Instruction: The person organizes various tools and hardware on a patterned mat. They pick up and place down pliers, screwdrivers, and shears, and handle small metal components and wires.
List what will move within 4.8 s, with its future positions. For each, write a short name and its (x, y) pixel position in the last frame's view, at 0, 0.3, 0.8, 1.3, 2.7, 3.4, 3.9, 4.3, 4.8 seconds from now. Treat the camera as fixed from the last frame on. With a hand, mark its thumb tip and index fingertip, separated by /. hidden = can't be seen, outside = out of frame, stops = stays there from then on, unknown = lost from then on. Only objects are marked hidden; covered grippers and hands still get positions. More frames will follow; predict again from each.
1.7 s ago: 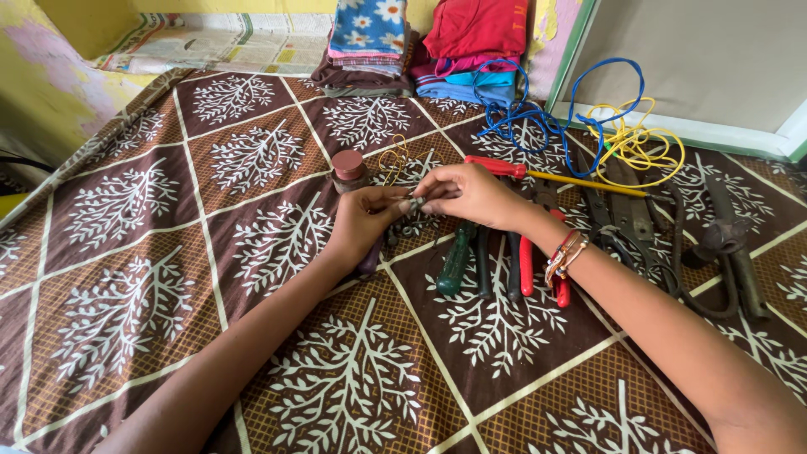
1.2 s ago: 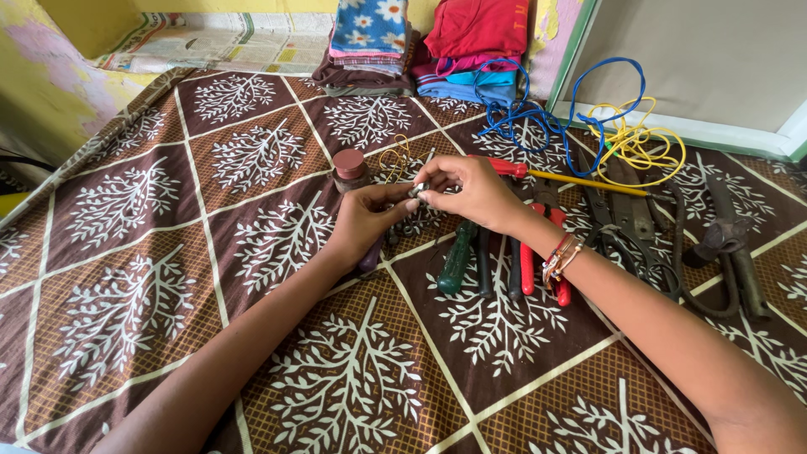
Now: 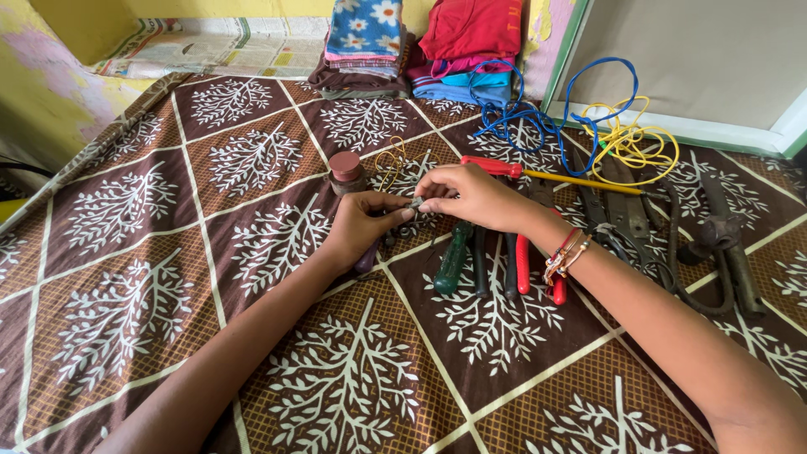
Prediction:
small metal bolt: (414, 203) (416, 206) (414, 206) (412, 203) (531, 202) (616, 235) hidden hidden hidden
small metal hex nut: (417, 202) (421, 204) (418, 205) (416, 197) (535, 201) (619, 245) hidden hidden hidden
left hand: (409, 216)/(411, 206) (409, 218)/(411, 206) (410, 218)/(411, 207) (409, 216)/(410, 207) (462, 232)/(473, 199) (450, 238)/(460, 219) (398, 189)/(396, 181) (388, 216)/(386, 202) (397, 223)/(384, 210)
right hand: (425, 210)/(420, 198) (424, 198)/(439, 209) (427, 212)/(419, 196) (418, 204)/(420, 198) (536, 211)/(533, 195) (627, 262)/(623, 253) (538, 222)/(526, 200) (424, 206)/(412, 203) (408, 206)/(408, 197)

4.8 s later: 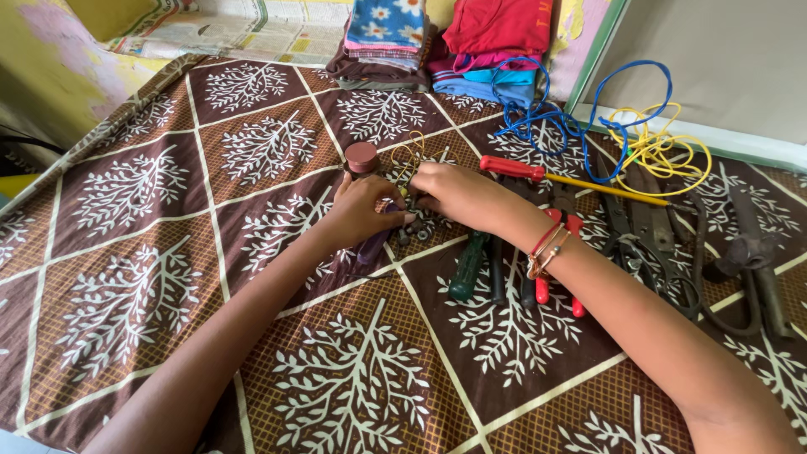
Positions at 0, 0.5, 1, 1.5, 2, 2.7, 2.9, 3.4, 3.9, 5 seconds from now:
small metal bolt: hidden hidden (410, 196) (409, 187) (413, 191) (413, 178) (411, 180) (411, 180) (416, 185) (409, 173)
left hand: (411, 223)/(398, 208) (402, 202)/(406, 192) (411, 206)/(414, 187) (405, 197)/(406, 183) (406, 199)/(407, 185) (405, 188)/(407, 175) (407, 189)/(408, 175) (408, 189)/(408, 174) (412, 195)/(412, 182) (406, 186)/(403, 171)
right hand: (424, 206)/(424, 197) (423, 212)/(425, 201) (421, 185)/(425, 183) (422, 195)/(415, 180) (423, 195)/(414, 184) (425, 184)/(415, 173) (423, 185)/(413, 175) (425, 185)/(416, 175) (420, 170)/(431, 197) (424, 178)/(415, 169)

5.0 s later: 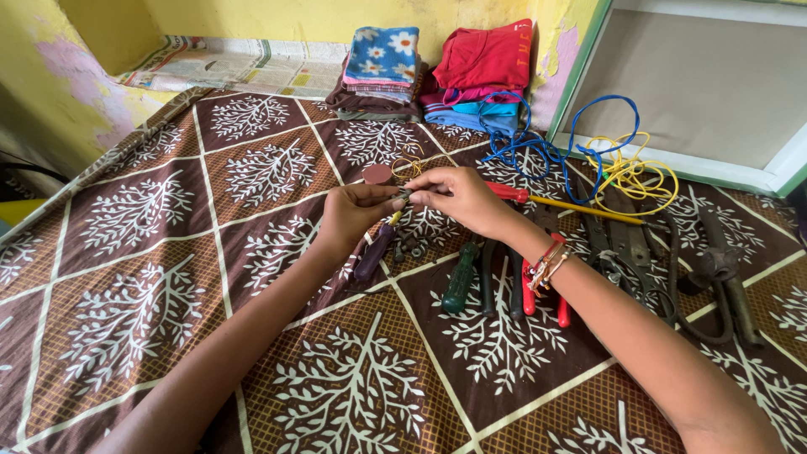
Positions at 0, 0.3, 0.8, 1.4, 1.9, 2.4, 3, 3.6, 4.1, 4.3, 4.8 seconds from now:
small metal bolt: (402, 193) (408, 199) (409, 199) (411, 200) (408, 200) (410, 195) (412, 197) (390, 185) (414, 210) (415, 210) (417, 202)
left hand: (399, 205)/(396, 192) (402, 208)/(399, 195) (405, 209)/(404, 196) (406, 210)/(405, 198) (406, 209)/(405, 194) (405, 206)/(407, 196) (409, 209)/(409, 203) (386, 189)/(388, 188) (412, 214)/(413, 214) (414, 216)/(415, 216) (415, 214)/(416, 196)
right hand: (416, 198)/(408, 190) (415, 190)/(420, 211) (413, 185)/(418, 199) (427, 177)/(442, 218) (419, 206)/(414, 196) (422, 205)/(416, 189) (423, 206)/(421, 195) (442, 223)/(448, 215) (447, 269)/(441, 251) (443, 261)/(432, 251) (428, 207)/(419, 197)

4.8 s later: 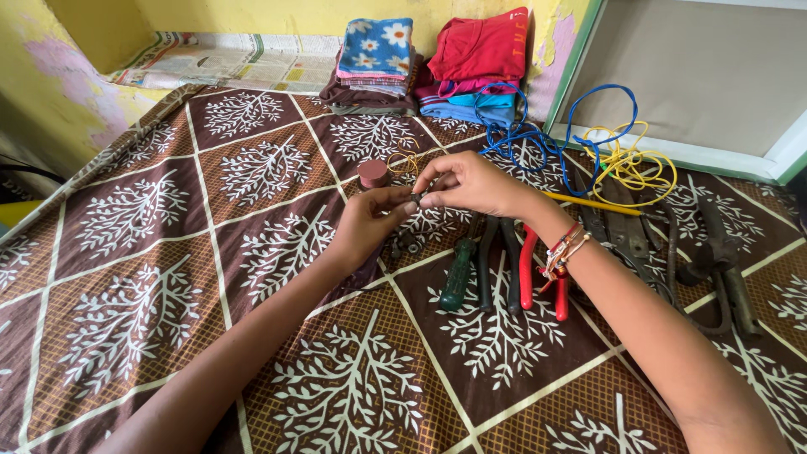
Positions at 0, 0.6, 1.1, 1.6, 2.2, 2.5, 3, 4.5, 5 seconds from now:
small metal bolt: (415, 198) (411, 180) hidden hidden hidden hidden hidden (622, 268) hidden
left hand: (413, 210)/(413, 192) (404, 191)/(403, 175) (404, 190)/(402, 174) (396, 201)/(400, 186) (387, 212)/(405, 181) (398, 208)/(400, 190) (408, 207)/(398, 189) (497, 311)/(500, 279) (490, 306)/(498, 264)
right hand: (426, 203)/(417, 192) (412, 175)/(421, 183) (409, 173)/(411, 189) (407, 194)/(410, 198) (410, 198)/(415, 200) (408, 191)/(422, 205) (407, 182)/(422, 203) (621, 278)/(611, 266) (618, 280)/(627, 269)

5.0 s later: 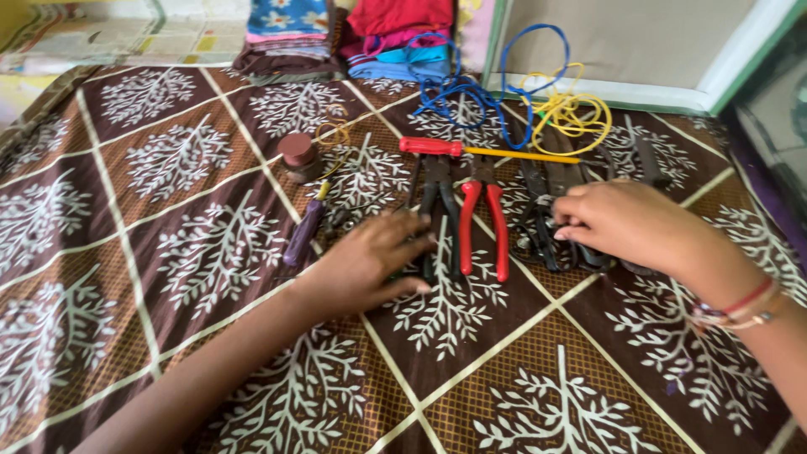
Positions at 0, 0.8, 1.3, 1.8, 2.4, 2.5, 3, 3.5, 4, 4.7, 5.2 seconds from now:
small metal bolt: hidden hidden hidden hidden hidden hidden hidden hidden (318, 157) (329, 172) (325, 169)
small metal hex nut: hidden hidden hidden hidden hidden hidden hidden hidden (324, 156) (334, 171) (329, 168)
left hand: (427, 281)/(433, 235) (308, 227)/(318, 199) (338, 231)/(345, 207) (368, 248)/(387, 222) (332, 231)/(336, 221) (327, 229)/(335, 217) (319, 223)/(329, 203) (331, 218)/(337, 205) (309, 168)/(307, 155) (319, 177)/(318, 161) (318, 177)/(317, 160)
right hand: (556, 235)/(566, 222) (339, 225)/(341, 214) (381, 184)/(387, 172) (550, 238)/(544, 231) (519, 230)/(521, 217) (484, 228)/(486, 217) (338, 233)/(343, 220) (345, 191)/(343, 178) (337, 152)/(323, 159) (339, 178)/(327, 161) (340, 177)/(327, 159)

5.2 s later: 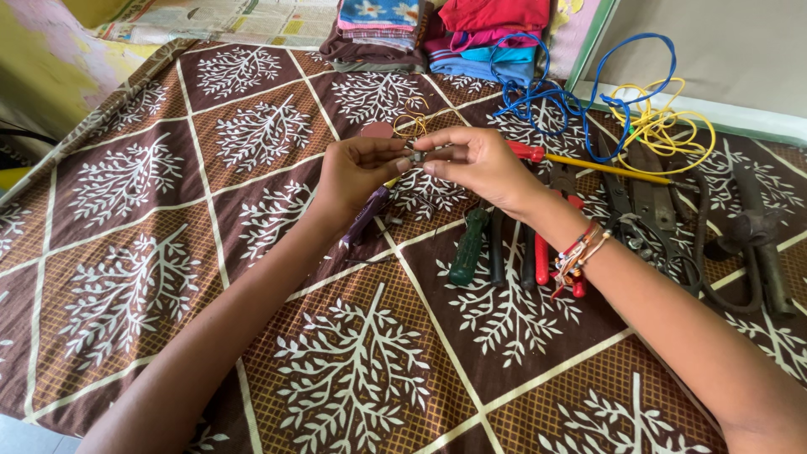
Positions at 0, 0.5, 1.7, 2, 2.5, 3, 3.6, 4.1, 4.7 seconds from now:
right hand: (429, 166)/(418, 147) (429, 172)/(419, 158) (440, 163)/(443, 164) (435, 169)/(432, 153) (437, 170)/(434, 168) (433, 168)/(435, 157) (441, 160)/(452, 175) (426, 170)/(430, 151) (427, 170)/(428, 152)

